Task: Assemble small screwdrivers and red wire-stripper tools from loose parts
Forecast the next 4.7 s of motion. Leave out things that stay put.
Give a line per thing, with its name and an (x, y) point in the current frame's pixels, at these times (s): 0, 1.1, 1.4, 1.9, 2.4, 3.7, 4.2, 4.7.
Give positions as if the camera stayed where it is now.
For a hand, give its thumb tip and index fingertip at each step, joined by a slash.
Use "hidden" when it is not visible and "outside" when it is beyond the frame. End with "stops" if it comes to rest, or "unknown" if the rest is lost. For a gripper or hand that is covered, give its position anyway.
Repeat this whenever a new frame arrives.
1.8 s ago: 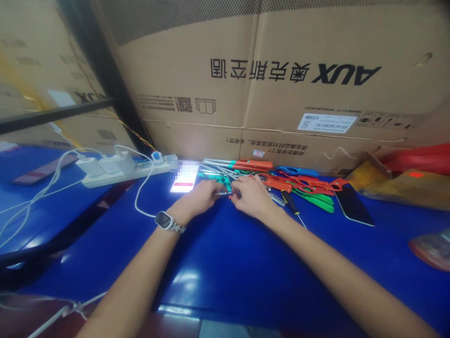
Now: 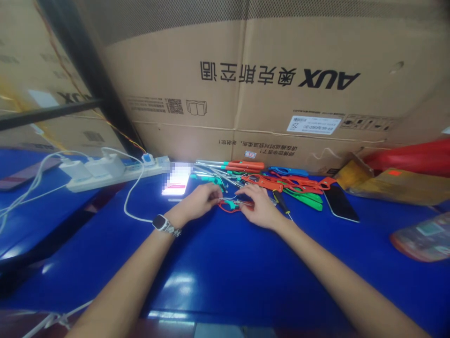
left hand: (222, 200)/(222, 201) (235, 202)/(232, 199) (239, 208)/(232, 201) (238, 208)/(233, 204) (237, 207)/(234, 203) stops
right hand: (241, 205)/(236, 197) (243, 202)/(239, 202) (244, 201)/(244, 203) (250, 203)/(244, 201) (240, 204)/(239, 198) (243, 202)/(242, 204) stops

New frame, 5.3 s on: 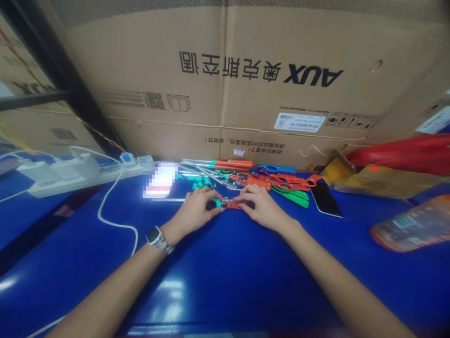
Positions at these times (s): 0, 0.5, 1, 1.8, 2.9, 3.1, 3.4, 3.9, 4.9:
right hand: (239, 204)/(233, 203) (243, 203)/(240, 203) (246, 203)/(246, 205) (251, 203)/(248, 205) (238, 206)/(240, 206) (239, 205)/(242, 207) (238, 206)/(240, 205) (238, 204)/(237, 208) (239, 206)/(236, 206)

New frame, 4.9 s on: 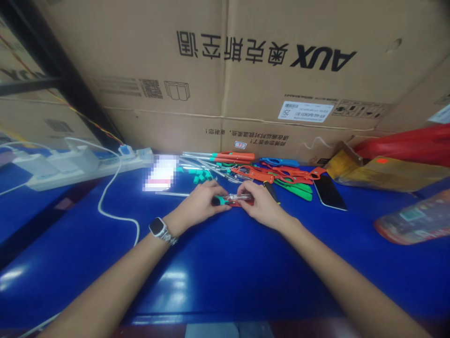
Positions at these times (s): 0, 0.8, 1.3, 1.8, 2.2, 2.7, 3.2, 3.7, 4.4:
left hand: (230, 207)/(227, 199) (228, 207)/(227, 199) (228, 206)/(227, 200) (225, 205)/(224, 199) (226, 205)/(224, 199) (227, 206)/(224, 200) (226, 206)/(224, 198) (227, 201)/(230, 202) (208, 197)/(214, 195)
right hand: (240, 199)/(238, 199) (241, 201)/(235, 197) (242, 202)/(233, 200) (236, 201)/(229, 199) (237, 201)/(229, 201) (237, 202)/(229, 203) (238, 204)/(229, 204) (239, 199)/(231, 190) (241, 201)/(236, 194)

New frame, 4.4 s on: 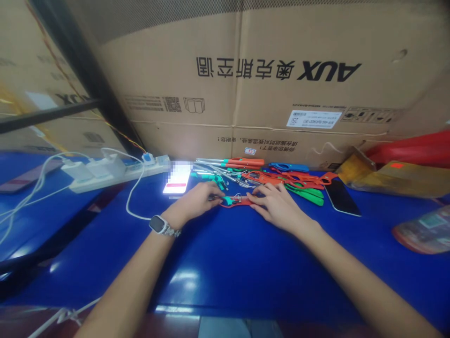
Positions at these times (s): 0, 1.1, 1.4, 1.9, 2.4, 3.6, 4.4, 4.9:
left hand: (221, 200)/(226, 198) (242, 208)/(237, 195) (239, 206)/(241, 199) (240, 205)/(243, 201) (239, 205)/(242, 205) (236, 206)/(237, 203) stops
right hand: (252, 205)/(247, 198) (252, 204)/(247, 198) (252, 205)/(246, 197) (253, 204)/(247, 197) (245, 200)/(246, 199) (233, 183)/(231, 184) (242, 199)/(242, 201) (242, 199)/(241, 202)

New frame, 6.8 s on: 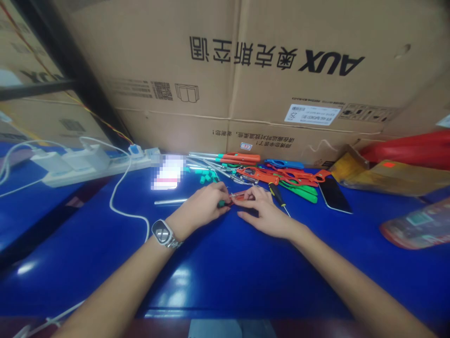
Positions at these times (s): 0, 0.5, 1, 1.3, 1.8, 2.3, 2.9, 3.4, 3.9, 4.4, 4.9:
red plastic tool handle shell with wired inner parts: (236, 198) (230, 200) (230, 200) (230, 200) (230, 200) (231, 201) (232, 200) (232, 201) (231, 201) (220, 205) (222, 205)
left hand: (227, 208)/(231, 206) (210, 201)/(217, 197) (214, 199)/(216, 200) (217, 200)/(219, 201) (212, 197)/(215, 202) (207, 199)/(215, 201) (214, 196)/(218, 200) (220, 198)/(220, 200) (220, 198)/(221, 200) (220, 210)/(218, 200) (218, 208)/(216, 209)
right hand: (238, 214)/(229, 204) (237, 211)/(228, 203) (237, 212)/(228, 203) (237, 212)/(229, 204) (237, 212)/(228, 203) (236, 215)/(227, 204) (236, 215)/(227, 205) (239, 212)/(230, 200) (235, 203)/(233, 200) (227, 200)/(225, 200) (226, 204)/(227, 199)

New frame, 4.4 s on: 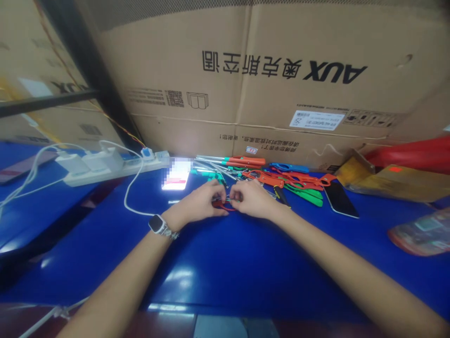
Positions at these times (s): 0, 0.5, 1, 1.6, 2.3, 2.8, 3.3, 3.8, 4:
red plastic tool handle shell with wired inner parts: (227, 207) (229, 206) (232, 205) (230, 205) (232, 205) (232, 204) (233, 203) (242, 205) (242, 206)
small teal plastic trigger piece: (224, 202) (227, 200) (229, 199) hidden hidden hidden (233, 199) (235, 205) (234, 206)
left hand: (227, 211)/(225, 201) (224, 209)/(223, 211) (224, 209)/(225, 211) (223, 207)/(229, 209) (223, 205)/(232, 209) (221, 204)/(227, 210) (227, 203)/(234, 194) (232, 189)/(229, 195) (232, 194)/(231, 195)
right hand: (233, 202)/(232, 202) (232, 205)/(233, 200) (236, 202)/(231, 202) (236, 203)/(233, 204) (234, 201)/(233, 204) (238, 207)/(230, 205) (241, 207)/(230, 198) (239, 208)/(238, 195) (238, 209)/(240, 197)

